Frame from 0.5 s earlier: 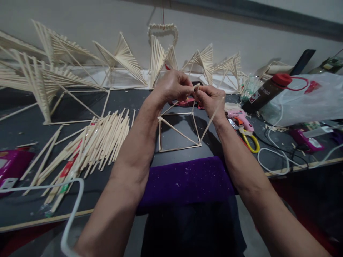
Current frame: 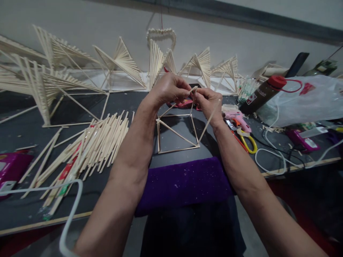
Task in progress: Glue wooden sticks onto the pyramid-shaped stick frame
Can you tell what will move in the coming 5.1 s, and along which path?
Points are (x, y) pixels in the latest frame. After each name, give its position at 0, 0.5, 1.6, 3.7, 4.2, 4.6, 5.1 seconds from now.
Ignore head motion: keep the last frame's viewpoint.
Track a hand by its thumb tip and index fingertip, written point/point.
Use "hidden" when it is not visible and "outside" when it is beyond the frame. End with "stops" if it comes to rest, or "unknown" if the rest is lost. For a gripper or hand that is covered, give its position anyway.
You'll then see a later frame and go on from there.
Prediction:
pink hot glue gun: (237, 119) (237, 119) (237, 119) hidden (279, 96) (269, 96) (256, 97)
pyramid-shaped stick frame: (177, 131) (178, 131) (199, 140) (199, 140) (199, 140) (199, 140) (178, 140)
thin wooden stick: (207, 126) (207, 126) (207, 126) (207, 126) (207, 126) (212, 118) (211, 116)

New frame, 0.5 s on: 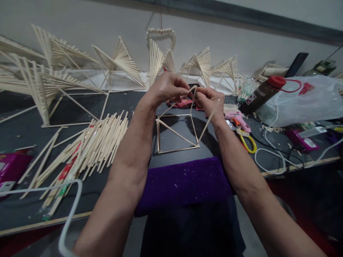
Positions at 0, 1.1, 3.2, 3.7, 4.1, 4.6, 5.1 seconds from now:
pink hot glue gun: (237, 119) (237, 119) hidden (279, 96) (268, 96) (255, 97) (257, 97)
pyramid-shaped stick frame: (177, 131) (199, 140) (199, 140) (199, 140) (199, 140) (178, 140) (179, 141)
thin wooden stick: (207, 126) (207, 126) (207, 126) (207, 126) (211, 117) stops

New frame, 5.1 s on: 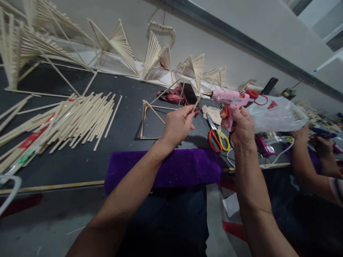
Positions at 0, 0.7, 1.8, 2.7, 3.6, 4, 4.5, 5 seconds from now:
pink hot glue gun: (231, 101) (232, 101) (231, 101) (241, 110) (243, 102) (237, 103) (234, 115) (225, 124)
thin wooden stick: (193, 110) (194, 110) (196, 110) (197, 110) (194, 111) (195, 111) (200, 115) (200, 115)
left hand: (192, 114)/(199, 110) (191, 115)/(198, 110) (192, 115)/(199, 111) (193, 115)/(198, 111) (191, 116)/(198, 113) (191, 116)/(198, 113) (189, 118)/(191, 103) (52, 67)/(49, 36)
right hand: (234, 108)/(229, 110) (236, 109)/(231, 111) (235, 109)/(229, 111) (244, 113)/(241, 117) (239, 110)/(238, 113) (237, 112)/(236, 112) (232, 116)/(231, 121) (225, 124)/(227, 129)

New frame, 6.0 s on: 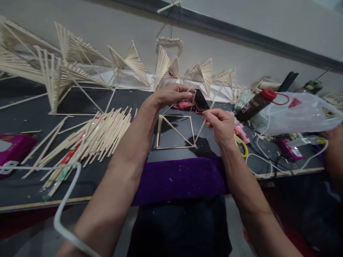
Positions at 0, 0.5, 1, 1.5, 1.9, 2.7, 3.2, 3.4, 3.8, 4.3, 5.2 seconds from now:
thin wooden stick: (204, 124) (201, 122) (197, 121) (193, 121) (198, 122) (196, 120) (194, 118) (194, 117) (193, 116) (193, 115) (191, 114)
right hand: (205, 114)/(204, 114) (204, 114)/(202, 116) (203, 113)/(201, 116) (202, 113)/(200, 114) (206, 115)/(205, 112) (204, 109)/(204, 113) (201, 107)/(201, 112) (200, 106)/(200, 110) (199, 105)/(200, 110) (198, 104)/(199, 110) (195, 101)/(196, 108)

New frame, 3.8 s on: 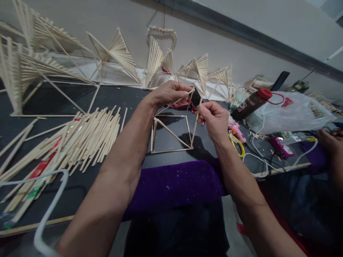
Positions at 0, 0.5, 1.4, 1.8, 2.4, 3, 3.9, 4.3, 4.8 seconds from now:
pyramid-shaped stick frame: (173, 130) (172, 130) (173, 129) (173, 129) (173, 128) (175, 124) stops
right hand: (199, 105)/(199, 111) (198, 104)/(198, 110) (193, 101)/(195, 108) (194, 102)/(194, 108) stops

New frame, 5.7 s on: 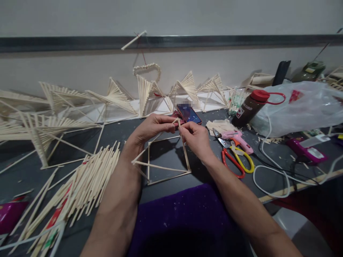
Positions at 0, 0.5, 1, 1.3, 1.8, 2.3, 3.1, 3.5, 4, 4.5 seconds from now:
left hand: (177, 128)/(180, 124) (177, 128)/(180, 125) (178, 128)/(181, 127) (178, 128)/(181, 126) (177, 129)/(181, 127) (177, 129)/(180, 126) (178, 128)/(181, 127) (178, 128)/(181, 128) (177, 129)/(182, 127) (170, 125)/(172, 118)
right hand: (179, 126)/(180, 133) (179, 127)/(180, 133) (179, 128)/(180, 134) (178, 129)/(181, 135) (179, 129)/(181, 134) (179, 129)/(181, 134) (179, 128)/(181, 134) (179, 128)/(181, 134) (180, 128)/(180, 133) (190, 123)/(190, 129)

